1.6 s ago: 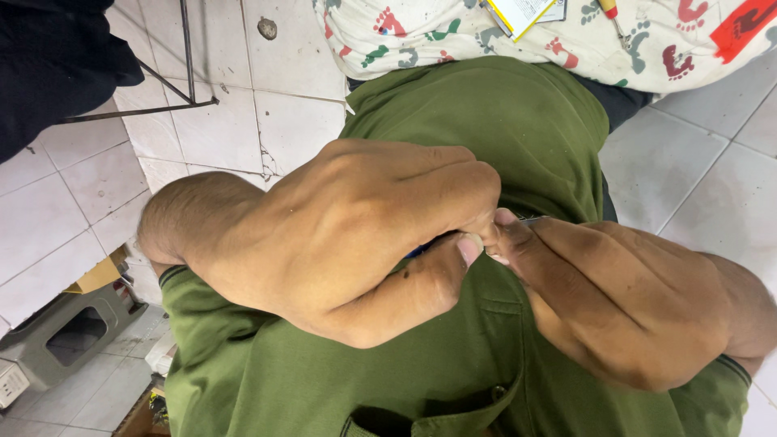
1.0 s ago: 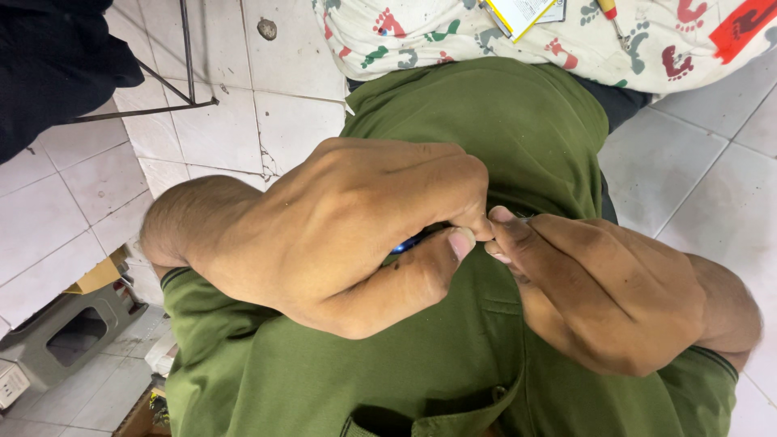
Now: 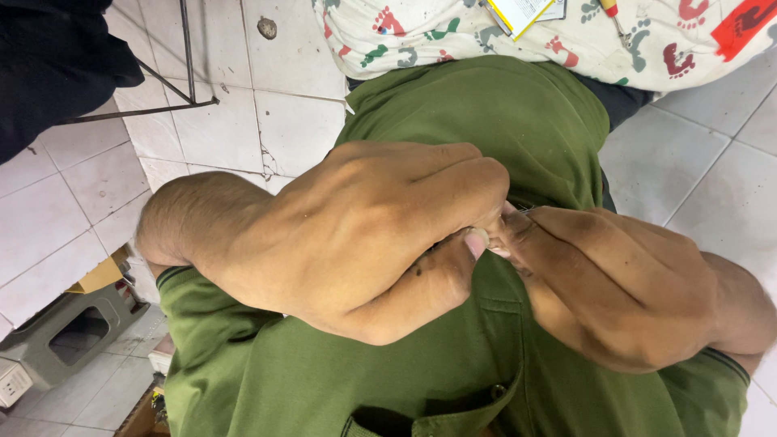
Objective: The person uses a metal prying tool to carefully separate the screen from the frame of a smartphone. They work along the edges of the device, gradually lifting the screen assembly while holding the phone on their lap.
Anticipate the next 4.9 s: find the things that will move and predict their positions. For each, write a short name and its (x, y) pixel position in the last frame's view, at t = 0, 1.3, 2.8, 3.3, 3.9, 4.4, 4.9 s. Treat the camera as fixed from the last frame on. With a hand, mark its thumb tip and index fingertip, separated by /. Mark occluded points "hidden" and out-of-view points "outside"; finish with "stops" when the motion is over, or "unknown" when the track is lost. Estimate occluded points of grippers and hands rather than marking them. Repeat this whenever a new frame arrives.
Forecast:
left hand: (454, 244)/(458, 228) (445, 235)/(449, 232) (467, 226)/(467, 220) (466, 227)/(476, 212) (471, 224)/(467, 215) (473, 223)/(469, 214) (473, 222)/(473, 209)
right hand: (532, 242)/(514, 218) (531, 235)/(513, 209) (529, 227)/(514, 203) (522, 222)/(538, 216) (517, 221)/(551, 232) (513, 218)/(557, 240) (513, 216)/(551, 234)

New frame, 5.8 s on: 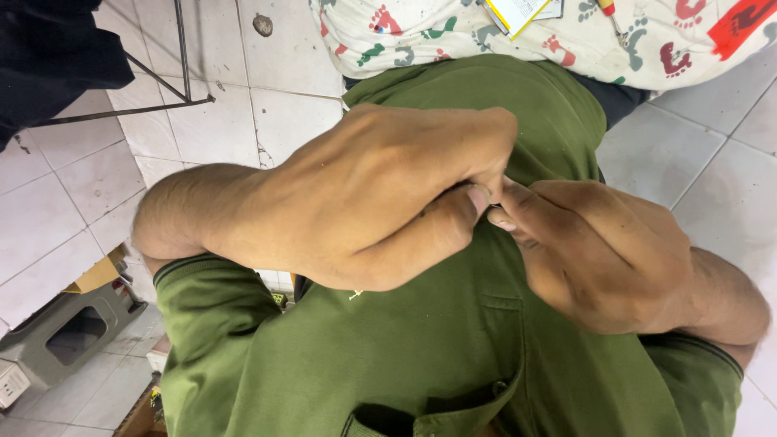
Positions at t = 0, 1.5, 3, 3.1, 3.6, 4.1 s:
blue smartphone with black screen: hidden (448, 215) hidden hidden hidden (478, 201)
clear plastic sheet: hidden outside (537, 327) (539, 328) (589, 325) (657, 153)
left hand: (459, 198)/(459, 198) (414, 162)/(437, 164) (459, 201)/(476, 189) (464, 203)/(476, 190) (515, 162)/(518, 132) (542, 100)/(526, 100)
right hand: (529, 212)/(511, 182) outside (511, 236)/(544, 215) (511, 233)/(540, 209) (543, 182)/(566, 174) (563, 149)/(578, 135)

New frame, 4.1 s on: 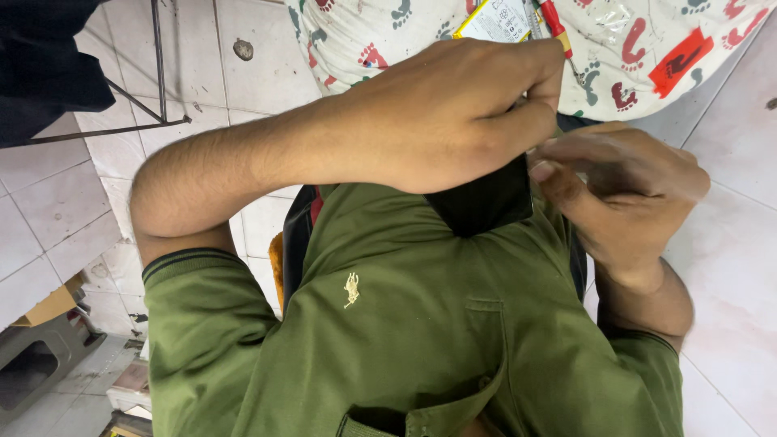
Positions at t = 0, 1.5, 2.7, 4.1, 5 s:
blue smartphone with black screen: (483, 197) (489, 200) (494, 208) (503, 162) (526, 162)
clear plastic sheet: (619, 164) (668, 139) (624, 170) (656, 98) (658, 88)
left hand: (538, 114)/(523, 114) (545, 105)/(609, 57) (616, 96)/(565, 73) outside outside
right hand: (545, 161)/(557, 149) (544, 136)/(559, 127) (556, 117)/(571, 79) (561, 127)/(563, 115) (581, 107)/(584, 105)

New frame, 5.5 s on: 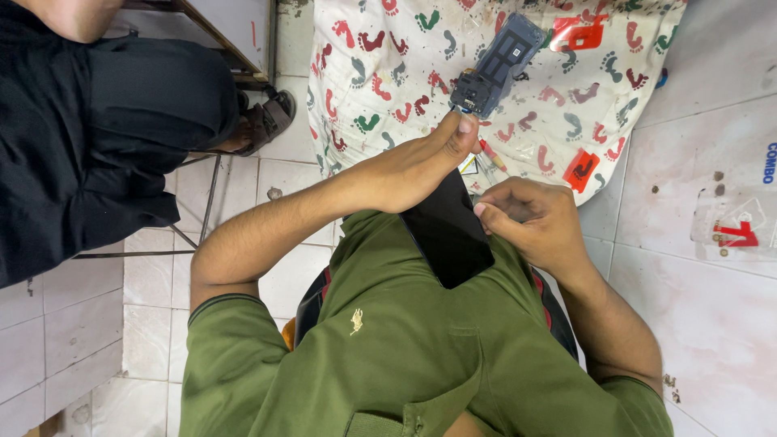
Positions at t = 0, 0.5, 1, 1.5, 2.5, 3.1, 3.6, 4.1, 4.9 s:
blue smartphone with black screen: (446, 231) (445, 229) (445, 234) (445, 237) (453, 244) (448, 240) (450, 231) (444, 223) (447, 229)
clear plastic sheet: (520, 194) (521, 182) (526, 201) (529, 218) (544, 224) (532, 198) (543, 153) (511, 203) (505, 164)
left hand: (463, 125)/(468, 147) (468, 137)/(464, 147) (471, 136)/(476, 154) (474, 151)/(477, 157) (509, 152)/(514, 148) (489, 147)/(500, 144) (492, 197)/(482, 174) (469, 171)/(460, 173) (465, 181)/(466, 174)
right hand: (482, 208)/(483, 208) (477, 214)/(481, 208) (478, 210)/(485, 213) (478, 217)/(482, 202) (483, 192)/(483, 177) (481, 205)/(483, 203) (494, 202)/(491, 203) (514, 255)/(521, 255) (488, 179)/(483, 127)

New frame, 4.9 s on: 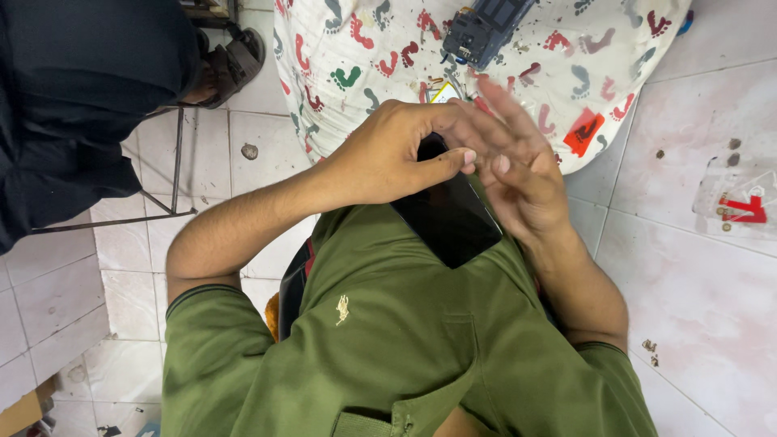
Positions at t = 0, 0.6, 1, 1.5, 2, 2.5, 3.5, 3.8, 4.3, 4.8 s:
blue smartphone with black screen: (447, 216) (446, 225) (446, 221) (448, 217) (450, 216) (450, 214) (407, 193) (392, 193) (378, 190) (380, 191)
clear plastic sheet: (516, 140) (527, 203) (522, 184) (533, 216) (545, 192) (546, 175) (533, 159) (528, 147) (510, 193) (524, 136)
left hand: (468, 161)/(470, 151) (480, 176)/(475, 154) (477, 175)/(469, 153) (473, 162)/(469, 153) (468, 168)/(467, 157) (454, 164)/(472, 136) (437, 60)/(446, 113) (321, 43)/(395, 105) (308, 98)/(373, 125) (314, 99)/(372, 122)
right hand: (495, 158)/(490, 91) (478, 160)/(481, 137) (477, 161)/(479, 142) (482, 161)/(479, 137) (492, 150)/(489, 125) (508, 153)/(519, 150) (452, 165)/(462, 150) (440, 167)/(453, 155) (431, 172)/(442, 153) (435, 174)/(446, 153)

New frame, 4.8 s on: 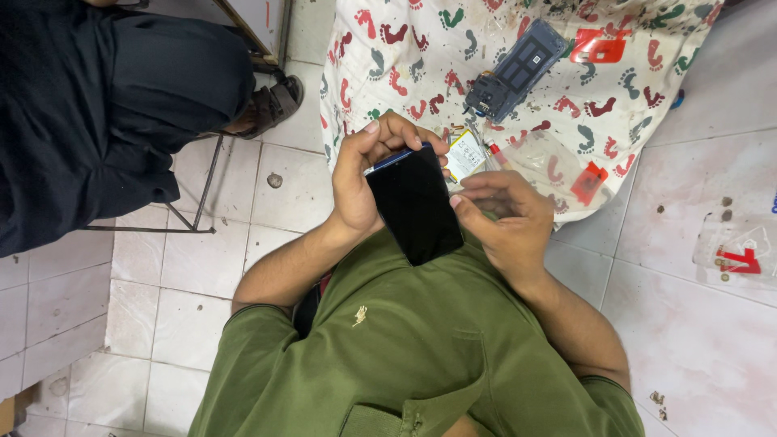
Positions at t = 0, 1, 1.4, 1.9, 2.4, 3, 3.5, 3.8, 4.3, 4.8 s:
blue smartphone with black screen: (414, 206) (427, 210) (434, 209) (443, 215) (444, 216) (444, 219) (442, 220) stops
clear plastic sheet: (540, 174) (540, 165) (516, 128) (525, 129) (523, 114) (524, 117) (528, 118) (518, 117) (530, 109) (521, 121)
left hand: (369, 124)/(414, 147) (405, 135)/(436, 159) (446, 138)/(465, 139) (466, 153)/(477, 154) (471, 159)/(470, 160) (469, 160)/(472, 163) (470, 165)/(477, 163) (468, 165)/(473, 162) (456, 161)/(476, 158) (461, 171)/(465, 166)
right hand: (459, 200)/(470, 182) (465, 200)/(481, 186) (473, 191)/(475, 184) (484, 189)/(488, 189) (485, 185)/(488, 185) (484, 188)/(488, 190) (488, 179)/(492, 183) (482, 194)/(487, 196) (491, 173)/(496, 177) (482, 180)/(485, 185)

